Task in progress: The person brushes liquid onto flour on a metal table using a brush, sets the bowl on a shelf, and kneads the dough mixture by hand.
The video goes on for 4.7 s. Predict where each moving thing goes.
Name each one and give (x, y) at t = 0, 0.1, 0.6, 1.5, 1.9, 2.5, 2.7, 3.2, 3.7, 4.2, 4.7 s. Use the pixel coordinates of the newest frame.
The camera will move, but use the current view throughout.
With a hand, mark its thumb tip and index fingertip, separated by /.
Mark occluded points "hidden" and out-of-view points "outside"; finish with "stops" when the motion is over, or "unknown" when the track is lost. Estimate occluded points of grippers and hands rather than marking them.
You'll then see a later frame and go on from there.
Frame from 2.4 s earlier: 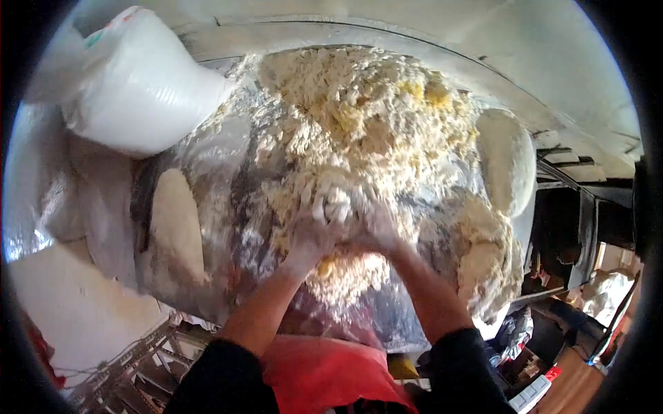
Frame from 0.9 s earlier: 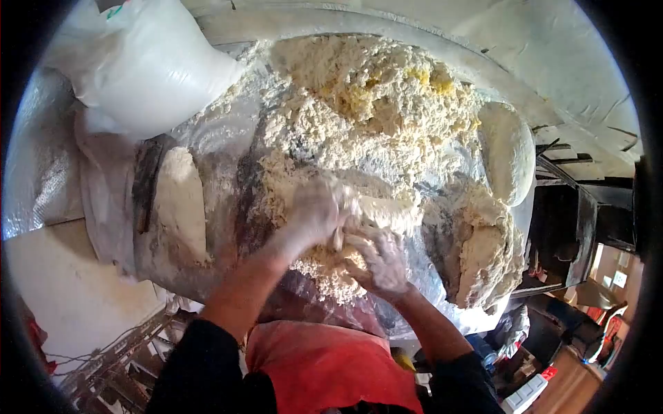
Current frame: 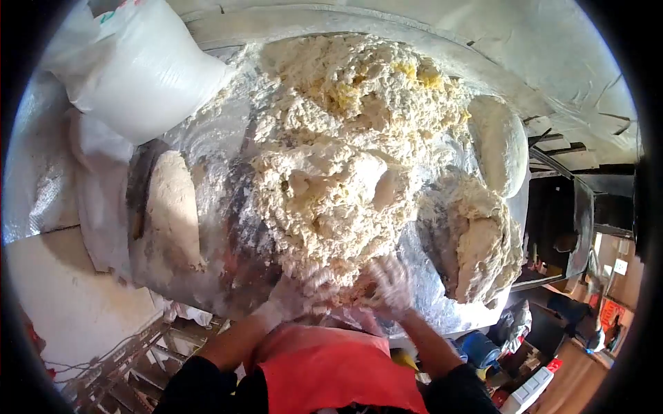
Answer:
shaggy lump of dough: (334, 207) (335, 202) (337, 160) (336, 175) (333, 187) (337, 176) (342, 187) (330, 161) (347, 211) (341, 163) (334, 199)
left hand: (322, 295)/(334, 276) (328, 285)/(340, 270) (337, 179)/(336, 143) (354, 198)/(353, 164) (287, 251)/(266, 206) (337, 217)/(332, 179) (330, 211)/(329, 173) (321, 152)/(307, 132) (348, 227)/(336, 199) (338, 159)/(321, 127) (343, 231)/(325, 198)
right hand: (364, 283)/(375, 255) (355, 278)/(361, 253) (344, 183)/(356, 141) (324, 185)/(330, 150) (393, 236)/(425, 204) (340, 219)/(349, 185) (349, 237)/(357, 179) (336, 170)/(336, 140) (345, 246)/(354, 207) (344, 172)/(349, 137) (339, 226)/(341, 190)

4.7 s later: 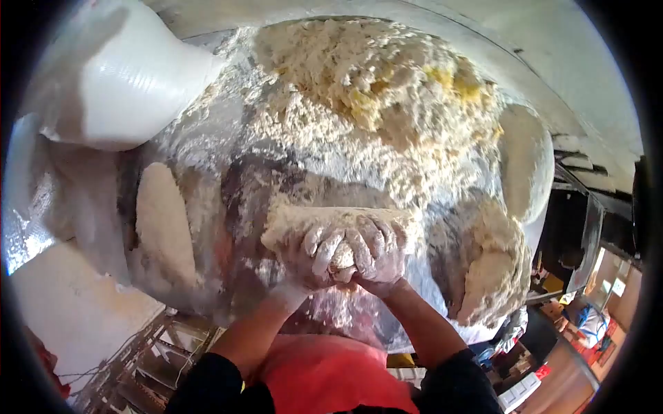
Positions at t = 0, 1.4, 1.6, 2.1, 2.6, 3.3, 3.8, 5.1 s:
shaggy lump of dough: (340, 232) (327, 234) (313, 243) (330, 187) (328, 194) (343, 210) (334, 280) (368, 248)
left hand: (348, 269)/(330, 230) (331, 217)/(326, 179) (323, 274)/(312, 237) (334, 182)/(319, 145) (335, 208)/(313, 163) (336, 173)/(322, 148) (332, 290)/(327, 253) (369, 244)/(362, 201)
right hand: (345, 261)/(349, 225) (332, 277)/(345, 222) (320, 284)/(328, 249) (314, 227)/(355, 158) (322, 268)/(348, 235) (344, 164)/(373, 145) (338, 322)/(352, 294) (364, 250)/(400, 214)

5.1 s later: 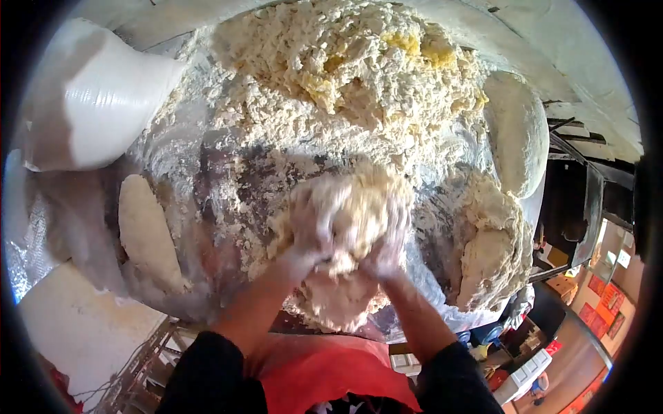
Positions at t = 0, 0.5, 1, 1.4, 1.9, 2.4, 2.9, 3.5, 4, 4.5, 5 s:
shaggy lump of dough: (347, 238) (336, 196) stops
left hand: (345, 235)/(333, 189) (298, 297)/(288, 265) (331, 346)/(347, 333) (262, 264)/(278, 253) (342, 328)/(351, 317) (336, 278)/(356, 258) (361, 271)/(357, 233) (339, 248)/(333, 219) (389, 277)/(395, 240) (339, 203)/(363, 191) (417, 302)/(406, 257)
right hand: (345, 240)/(380, 199) (397, 286)/(429, 249) (369, 319)/(389, 293) (366, 310)/(392, 289) (342, 311)/(398, 277) (352, 285)/(373, 253) (371, 287)/(404, 241) (367, 329)/(394, 272) (412, 244)/(434, 208) (355, 336)/(392, 273) (408, 256)/(452, 242)

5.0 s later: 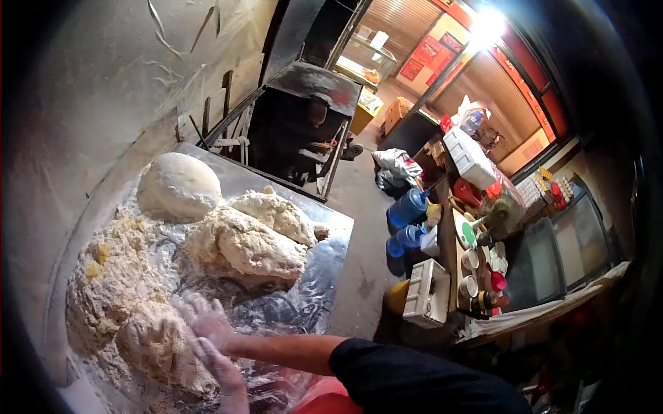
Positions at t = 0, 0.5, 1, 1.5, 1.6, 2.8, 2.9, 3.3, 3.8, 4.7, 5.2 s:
shaggy lump of dough: (161, 344) (161, 344) (161, 344) (161, 344) (161, 344) (158, 355) (156, 352) (154, 366) (171, 366) (176, 363) (172, 367)
left hand: (199, 338)/(186, 330) (202, 347)/(186, 333) outside/(193, 407) (209, 411)/(195, 402) outside (160, 352)/(141, 352) (156, 346)/(137, 345) (117, 347)/(109, 345) (180, 369)/(167, 365) (188, 363)/(168, 360) (153, 346)/(147, 346)
right hand: (186, 329)/(171, 302) (212, 358)/(193, 328) (243, 409)/(215, 394) (229, 363)/(218, 343) (217, 352)/(209, 330) (143, 344)/(132, 319) (140, 342)/(129, 320) (164, 366)/(143, 355) (190, 375)/(156, 356) (188, 358)/(170, 349) (204, 374)/(164, 355)

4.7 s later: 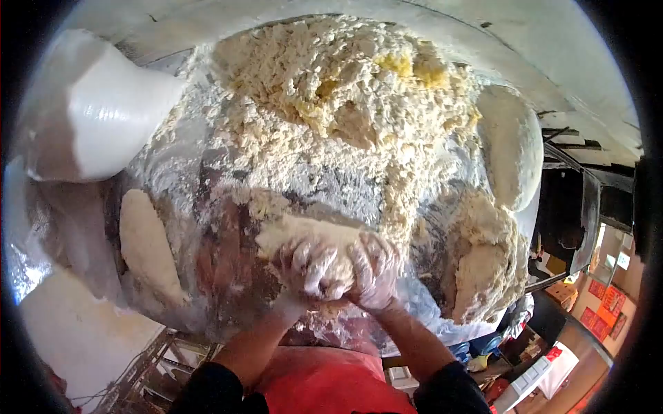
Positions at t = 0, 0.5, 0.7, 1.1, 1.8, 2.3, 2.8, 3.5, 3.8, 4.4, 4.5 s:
shaggy lump of dough: (326, 252) (322, 244) (317, 262) (326, 207) (307, 262) (292, 219) (277, 256) (312, 262) (318, 246) (327, 300) (324, 298)
left hand: (344, 282)/(330, 248) (353, 240)/(329, 203) (342, 304)/(325, 265) (339, 213)/(321, 174) (324, 275)/(318, 237) (278, 198)/(275, 170) (265, 284)/(250, 253) (322, 253)/(275, 211) (314, 221)/(296, 190) (341, 341)/(331, 309) (341, 336)/(330, 307)
right hand: (346, 270)/(348, 244) (333, 298)/(347, 260) (324, 307)/(338, 271) (340, 219)/(348, 171) (316, 284)/(317, 253) (314, 281)/(325, 243) (285, 307)/(278, 277) (327, 271)/(362, 228) (322, 206)/(326, 183) (329, 347)/(347, 317) (325, 337)/(330, 306)

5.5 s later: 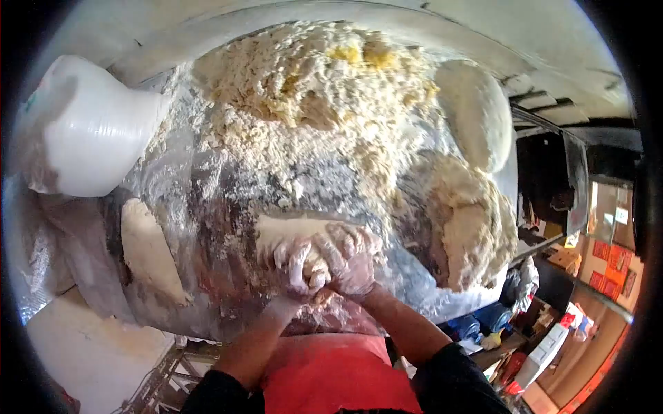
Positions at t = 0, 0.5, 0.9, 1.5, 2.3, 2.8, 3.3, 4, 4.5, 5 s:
shaggy lump of dough: (313, 248) (300, 233) (311, 236) (315, 249) (300, 235) (254, 235) (330, 263) (333, 259) (326, 259) (315, 243)
left hand: (320, 266)/(300, 238) (310, 182)/(294, 173) (318, 252)/(301, 225) (309, 253)/(305, 232) (278, 204)/(275, 176) (275, 253)/(268, 218) (343, 289)/(333, 242) (282, 266)/(258, 226) (294, 265)/(263, 231) (302, 252)/(280, 229)
right hand: (318, 267)/(316, 230) (313, 258)/(318, 197) (319, 253)/(318, 220) (316, 286)/(325, 229) (300, 272)/(312, 213) (282, 261)/(281, 229) (333, 306)/(359, 251) (333, 304)/(366, 251) (322, 311)/(348, 259) (332, 273)/(351, 245)

